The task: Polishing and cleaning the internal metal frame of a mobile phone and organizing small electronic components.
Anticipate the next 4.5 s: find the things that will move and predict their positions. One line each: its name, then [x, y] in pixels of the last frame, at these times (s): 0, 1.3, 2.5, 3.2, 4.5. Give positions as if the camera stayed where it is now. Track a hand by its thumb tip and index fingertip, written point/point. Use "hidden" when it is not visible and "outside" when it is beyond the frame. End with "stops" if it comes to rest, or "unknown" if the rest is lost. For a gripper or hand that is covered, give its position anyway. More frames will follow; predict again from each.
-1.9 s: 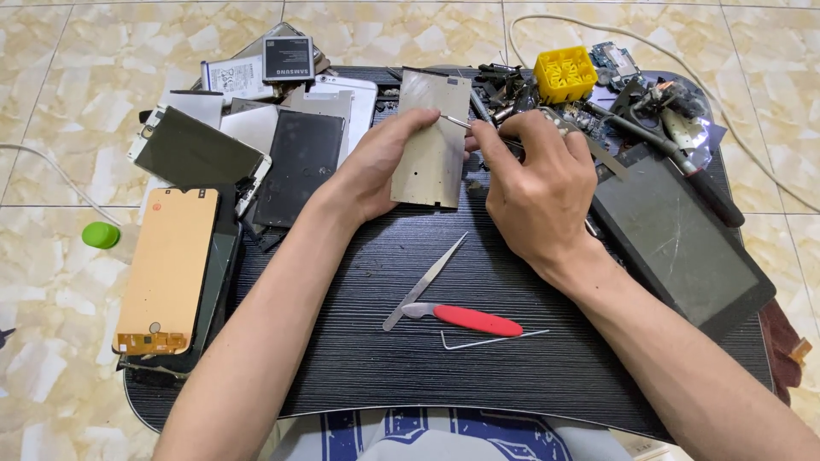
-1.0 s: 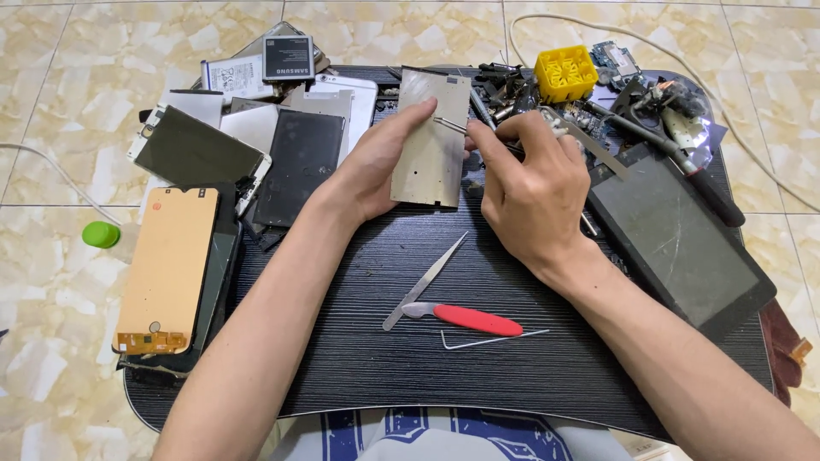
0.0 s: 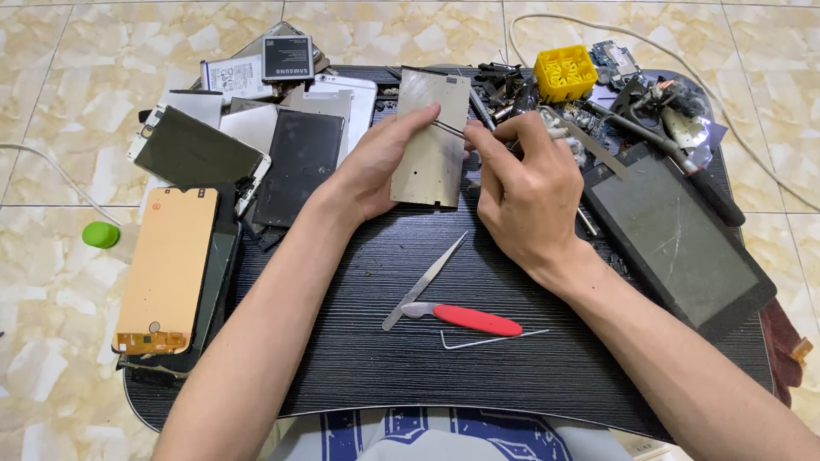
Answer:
thin silver metal phone plate: [430, 137] [430, 140] [413, 129] [412, 142] [448, 210]
curved metal tweezers: [465, 136] [469, 132] [493, 115] [493, 116] [479, 146]
left hand: [430, 111]/[450, 126] [434, 111]/[462, 123] [392, 76]/[448, 86] [397, 90]/[407, 97] [441, 131]/[441, 147]
right hand: [491, 150]/[469, 125] [494, 144]/[472, 122] [511, 132]/[497, 112] [512, 133]/[499, 112] [486, 146]/[474, 124]

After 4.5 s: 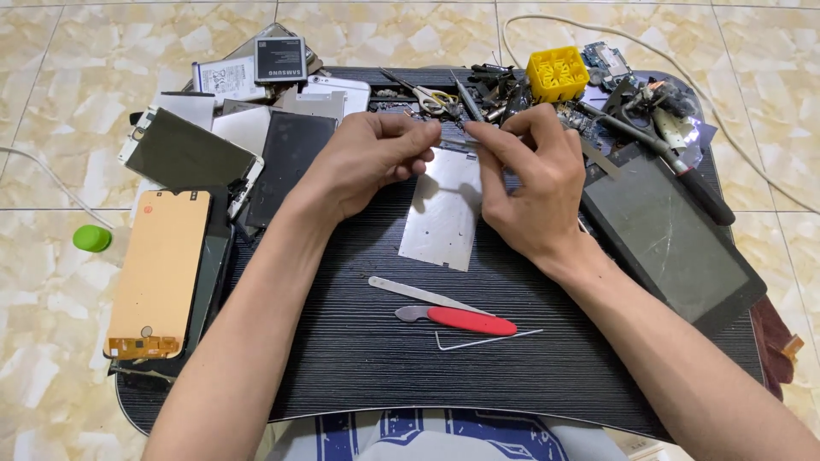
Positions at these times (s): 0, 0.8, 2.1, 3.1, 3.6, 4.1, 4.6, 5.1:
thin silver metal phone plate: [443, 209] [443, 209] [443, 209] [443, 209] [448, 207] [441, 195] [431, 137] [406, 115]
curved metal tweezers: [474, 145] [463, 149] [488, 127] [490, 162] [479, 145] [487, 137] [487, 132] [482, 137]
left hand: [436, 130]/[436, 146] [423, 130]/[420, 149] [392, 112]/[394, 102] [401, 133]/[403, 107] [428, 273]/[430, 94] [448, 180]/[431, 136] [405, 99]/[412, 96] [388, 96]/[402, 97]
right hand: [481, 145]/[470, 122] [464, 148]/[461, 133] [484, 132]/[489, 114] [482, 167]/[475, 158] [482, 159]/[484, 144] [484, 143]/[484, 131] [490, 136]/[487, 125] [487, 142]/[481, 132]

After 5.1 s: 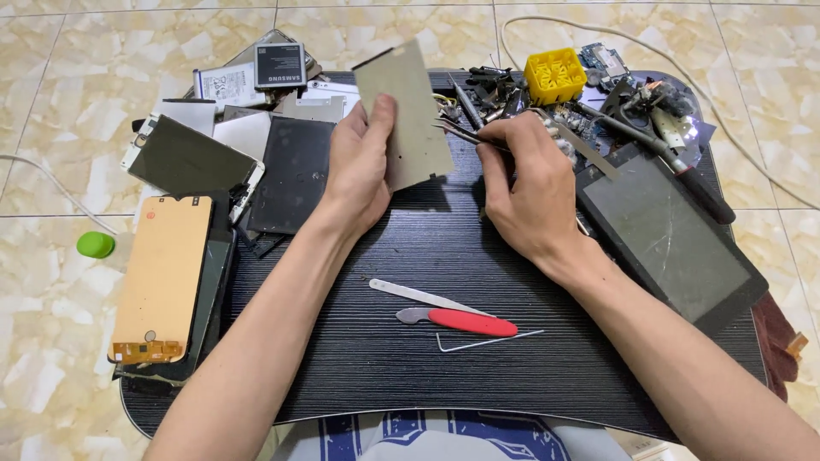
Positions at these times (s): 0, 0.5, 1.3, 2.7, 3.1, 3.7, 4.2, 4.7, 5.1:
thin silver metal phone plate: [404, 117] [427, 132] [443, 149] [424, 140] [402, 139] [409, 143] stops
curved metal tweezers: [479, 138] [487, 130] [495, 116] [472, 157] [469, 139] [446, 157] [437, 158] stops
left hand: [386, 98]/[400, 99] [440, 124]/[423, 105] [450, 129]/[420, 105] [377, 95]/[410, 120] [355, 84]/[415, 67] [355, 91]/[436, 81] [365, 91]/[437, 85] stops
right hand: [485, 143]/[479, 133] [493, 132]/[483, 124] [504, 126]/[492, 113] [450, 179]/[455, 185] [478, 146]/[473, 141] [465, 160]/[449, 150] [463, 166]/[439, 147] [460, 161]/[439, 144] [468, 170]/[438, 144]

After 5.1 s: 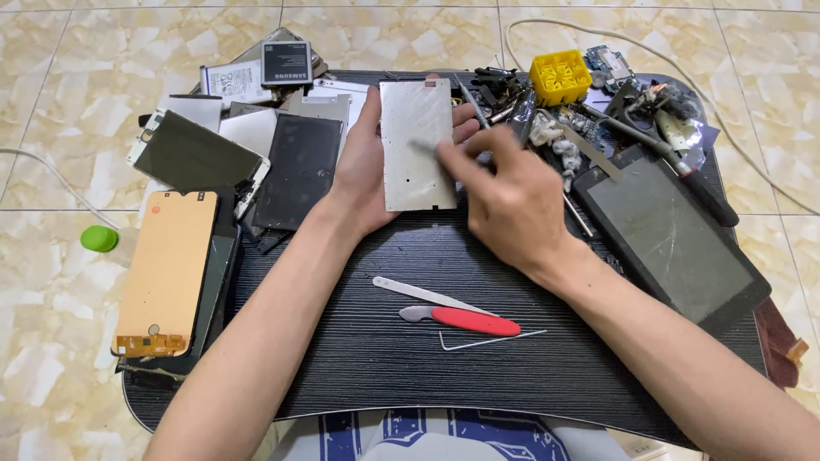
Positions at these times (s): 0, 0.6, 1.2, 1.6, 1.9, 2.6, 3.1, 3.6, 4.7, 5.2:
thin silver metal phone plate: [418, 145] [434, 152] [442, 158] [435, 155] [437, 156] [435, 158] [436, 167] stops
curved metal tweezers: [442, 152] [467, 123] [469, 128] [471, 116] [461, 136] [455, 131] [459, 129] [455, 132] [467, 124] [458, 129]
left hand: [371, 87]/[442, 81] [393, 93]/[458, 96] [401, 95]/[454, 105] [402, 91]/[463, 101] [399, 95]/[459, 103] [404, 95]/[459, 87] [415, 91]/[462, 96] [405, 98]/[459, 84] [409, 98]/[463, 85] [411, 101]/[465, 87]
right hand: [473, 168]/[443, 142] [495, 143]/[469, 112] [502, 139]/[463, 122] [504, 149]/[474, 106] [478, 138]/[462, 119] [486, 147]/[459, 117] [494, 143]/[457, 125] [479, 148]/[458, 121] [495, 151]/[468, 117] [485, 149]/[458, 119]

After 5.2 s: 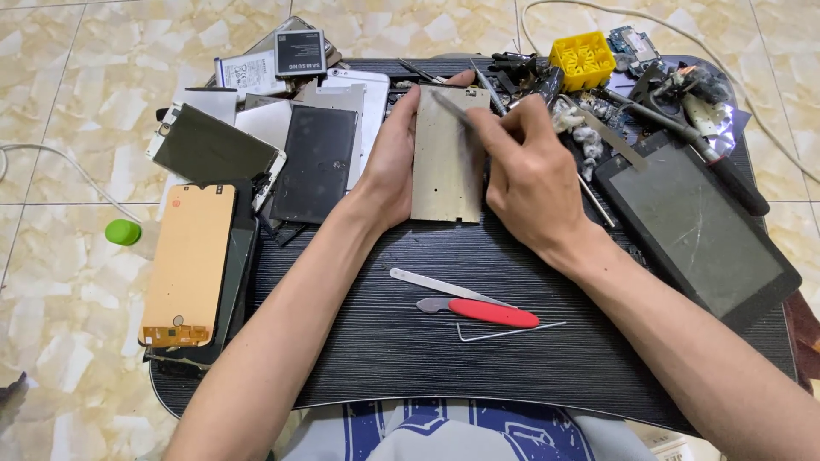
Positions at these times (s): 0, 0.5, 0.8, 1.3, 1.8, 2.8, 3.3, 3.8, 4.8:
thin silver metal phone plate: [450, 154] [450, 155] [449, 154] [446, 150] [445, 150] [444, 149] [440, 147] [438, 144] [420, 127]
curved metal tweezers: [468, 118] [468, 116] [461, 118] [467, 120] [470, 116] [462, 124] [464, 123] [448, 144] [497, 146]
left hand: [419, 89]/[475, 73] [421, 91]/[475, 74] [421, 88]/[475, 72] [412, 88]/[466, 66] [411, 87]/[463, 67] [409, 85]/[464, 66] [409, 86]/[457, 62] [407, 88]/[452, 62] [373, 72]/[448, 71]
right hand: [495, 137]/[468, 107] [495, 137]/[468, 106] [479, 140]/[461, 107] [483, 136]/[463, 107] [497, 133]/[467, 103] [494, 144]/[461, 109] [495, 142]/[459, 112] [489, 166]/[450, 144] [509, 156]/[497, 136]

